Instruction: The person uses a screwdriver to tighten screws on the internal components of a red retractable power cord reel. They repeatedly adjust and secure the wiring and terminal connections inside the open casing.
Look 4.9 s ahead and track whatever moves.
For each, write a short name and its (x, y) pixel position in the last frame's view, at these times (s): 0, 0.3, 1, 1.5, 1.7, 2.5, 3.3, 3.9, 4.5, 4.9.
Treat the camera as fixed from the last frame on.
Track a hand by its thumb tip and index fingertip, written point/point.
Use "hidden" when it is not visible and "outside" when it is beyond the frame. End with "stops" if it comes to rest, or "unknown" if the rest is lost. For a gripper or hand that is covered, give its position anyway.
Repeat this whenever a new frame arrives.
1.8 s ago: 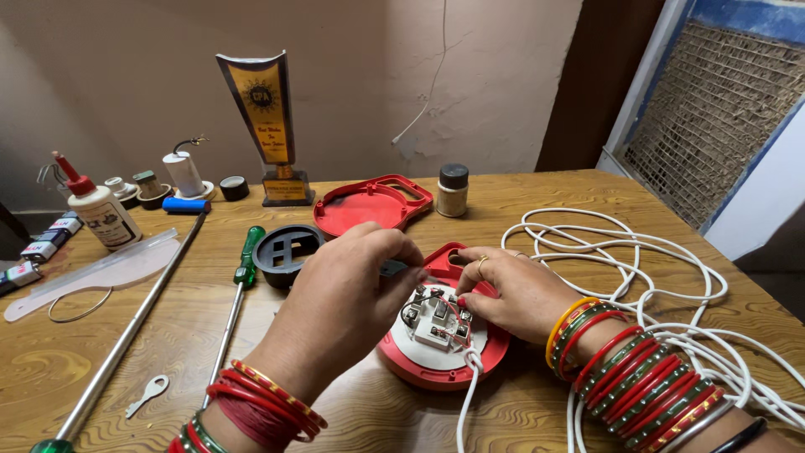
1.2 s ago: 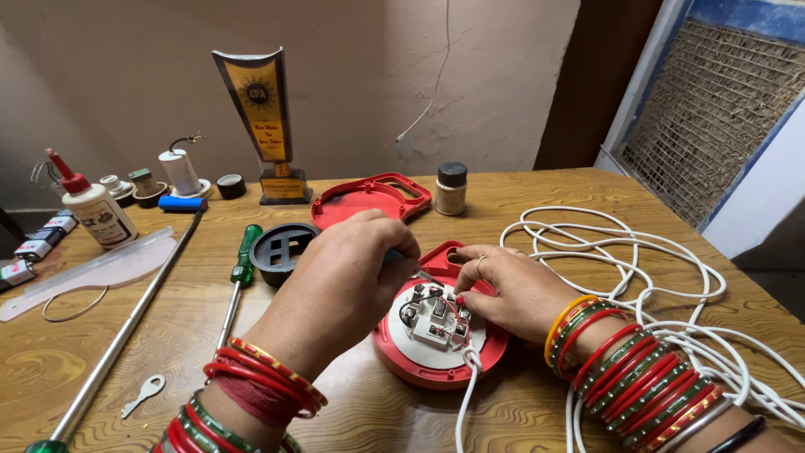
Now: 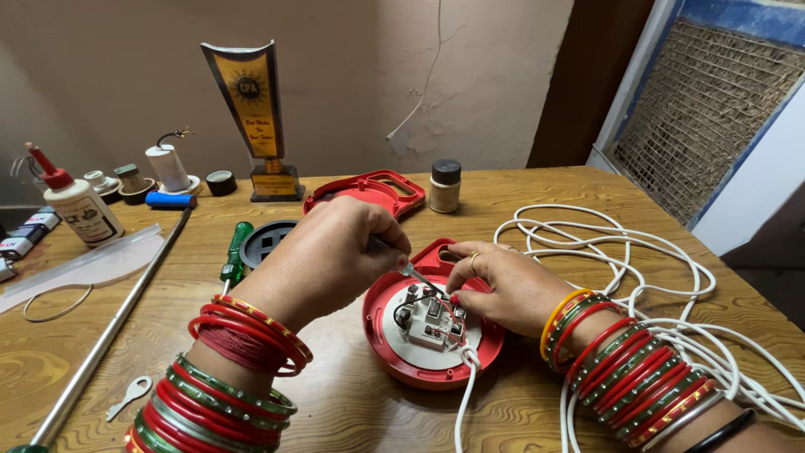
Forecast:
small clear-handled tester screwdriver: (402, 264) (391, 268) (402, 264) (386, 271) (395, 275) (396, 266) (410, 264) (410, 265) (408, 262) (392, 266)
left hand: (402, 265)/(400, 252) (385, 262)/(385, 264) (402, 263)/(398, 252) (380, 258)/(381, 265) (392, 268)/(395, 270) (393, 266)/(392, 256) (409, 256)/(400, 251) (407, 255)/(402, 249) (406, 253)/(403, 248) (392, 256)/(388, 263)

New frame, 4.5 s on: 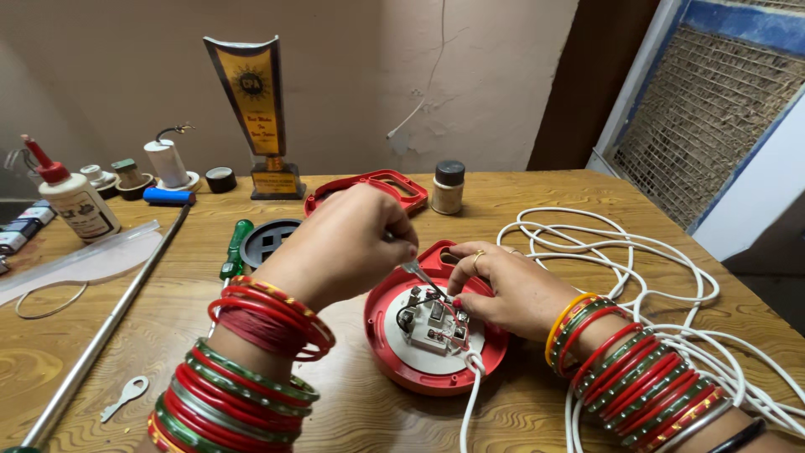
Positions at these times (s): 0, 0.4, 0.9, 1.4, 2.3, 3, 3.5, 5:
small clear-handled tester screwdriver: (409, 263) (393, 267) (385, 230) (470, 203) (518, 265) stops
left hand: (407, 253)/(404, 249) (393, 257)/(389, 263) (376, 216)/(380, 221) (473, 253)/(460, 195) (397, 301)/(389, 297) (394, 292)/(384, 298) (395, 294)/(387, 296) (389, 286)/(384, 297)
right hand: (460, 301)/(452, 292) (456, 301)/(451, 292) (459, 270)/(445, 262) (475, 215)/(454, 220) (501, 274)/(498, 261) (504, 279)/(502, 267) (505, 280)/(502, 275) (497, 275)/(498, 265)

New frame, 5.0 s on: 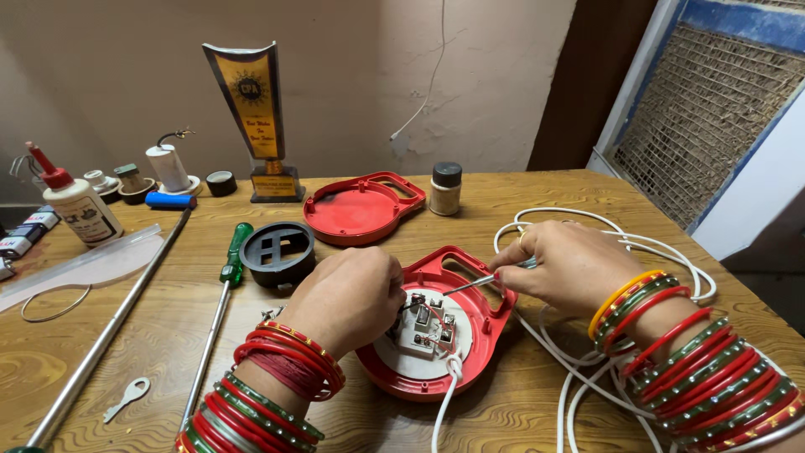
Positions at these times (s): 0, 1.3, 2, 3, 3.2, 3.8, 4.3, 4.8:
small clear-handled tester screwdriver: (512, 269) (503, 283) (491, 261) (359, 212) (349, 221) (356, 225) (365, 232) (367, 243)
left hand: (389, 288)/(384, 299) (386, 289)/(382, 302) (392, 274)/(395, 274) (351, 214)/(349, 197) (343, 207)/(341, 191) (345, 216)/(349, 201) (356, 224)/(361, 209) (354, 225)/(361, 221)
right hand: (497, 278)/(498, 268) (493, 281)/(491, 288) (502, 259)/(502, 261) (454, 265)/(450, 252) (442, 292)/(436, 275) (441, 301)/(439, 292) (441, 296)/(441, 292) (441, 293)/(441, 288)

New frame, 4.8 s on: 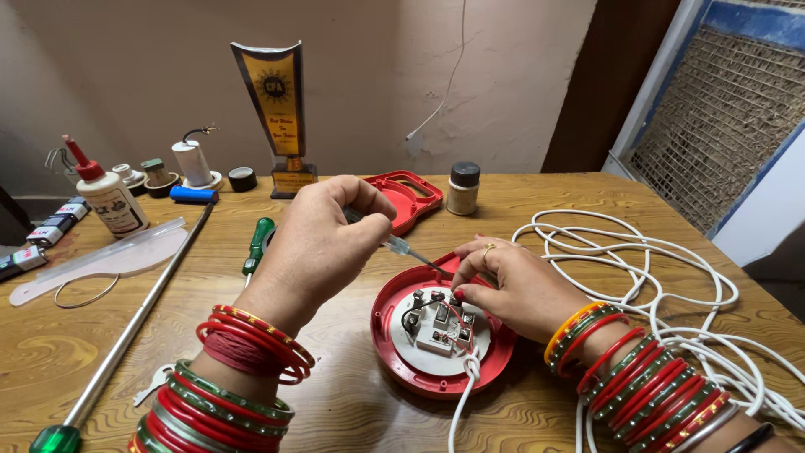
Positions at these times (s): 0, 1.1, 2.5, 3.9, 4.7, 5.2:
small clear-handled tester screwdriver: (390, 240) (360, 213) (348, 211) (385, 230) (397, 254) (397, 263)
small metal terminal piece: hidden (432, 288) (370, 287) hidden hidden hidden
left hand: (379, 222)/(385, 218) (345, 206)/(345, 194) (342, 199)/(336, 190) (383, 198)/(364, 174) (405, 228)/(392, 216) (404, 242)/(391, 231)
right hand: (462, 292)/(461, 287) (443, 284)/(443, 284) (394, 281)/(404, 260) (441, 298)/(450, 290) (467, 291)/(468, 283) (449, 306)/(457, 291)

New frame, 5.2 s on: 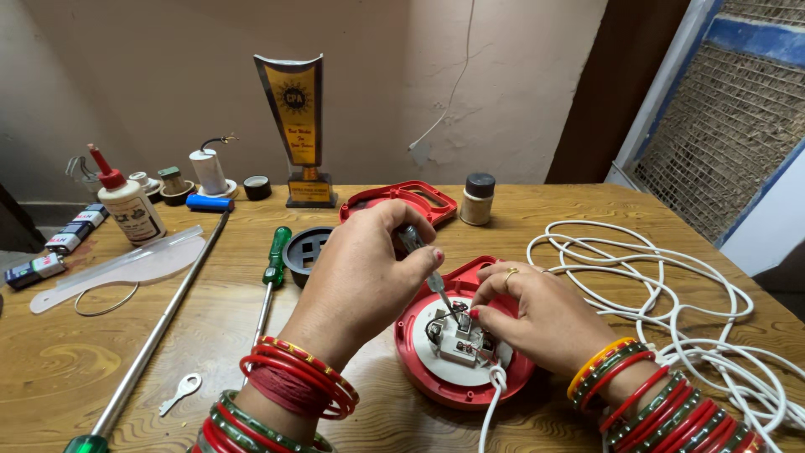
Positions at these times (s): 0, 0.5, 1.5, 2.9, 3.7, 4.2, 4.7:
small clear-handled tester screwdriver: (430, 274) (419, 278) (417, 282) (427, 288) (432, 295) stops
left hand: (438, 254)/(424, 242) (420, 260)/(407, 259) (417, 267)/(404, 266) (430, 274)/(420, 267) (433, 281)/(426, 267) (436, 277)/(421, 267) (463, 305)/(420, 291)
right hand: (474, 316)/(480, 301) (476, 315)/(481, 299) (481, 315)/(484, 310) (472, 321)/(471, 317) (470, 319)/(465, 312) (470, 318)/(465, 312) (474, 320)/(465, 302)

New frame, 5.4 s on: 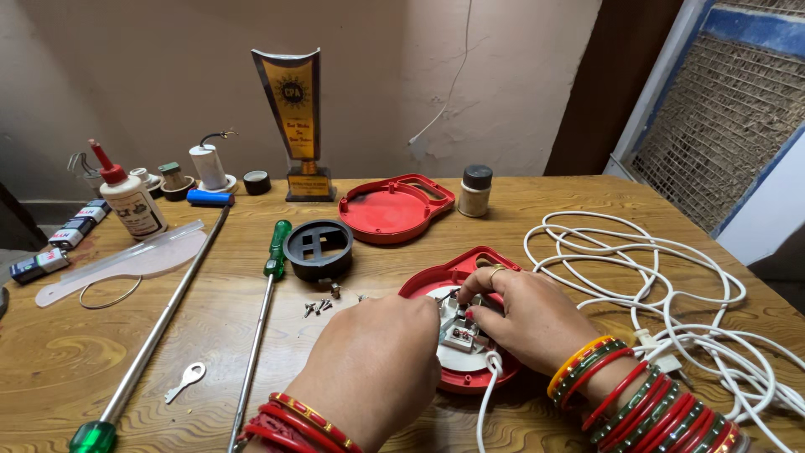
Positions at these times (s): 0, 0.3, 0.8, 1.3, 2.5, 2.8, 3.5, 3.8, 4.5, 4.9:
small clear-handled tester screwdriver: (437, 323) (441, 337) (424, 343) (415, 337) (403, 322) (400, 320) (397, 318) (397, 320) (389, 315) (384, 308)
left hand: (416, 352)/(412, 346) (422, 368)/(402, 368) (418, 374)/(397, 357) (416, 363)/(404, 339) (400, 336)/(391, 326) (401, 335)/(393, 324) (397, 333)/(385, 322) (399, 334)/(385, 320) (385, 330)/(371, 315) (386, 322)/(369, 317)
right hand: (469, 314)/(466, 300) (470, 316)/(473, 304) (464, 314)/(464, 295) (465, 316)/(467, 297) (463, 313)/(458, 297) (464, 314)/(458, 294) (462, 311)/(454, 294) (463, 310)/(454, 296) (470, 310)/(470, 295) (481, 297)/(479, 292)

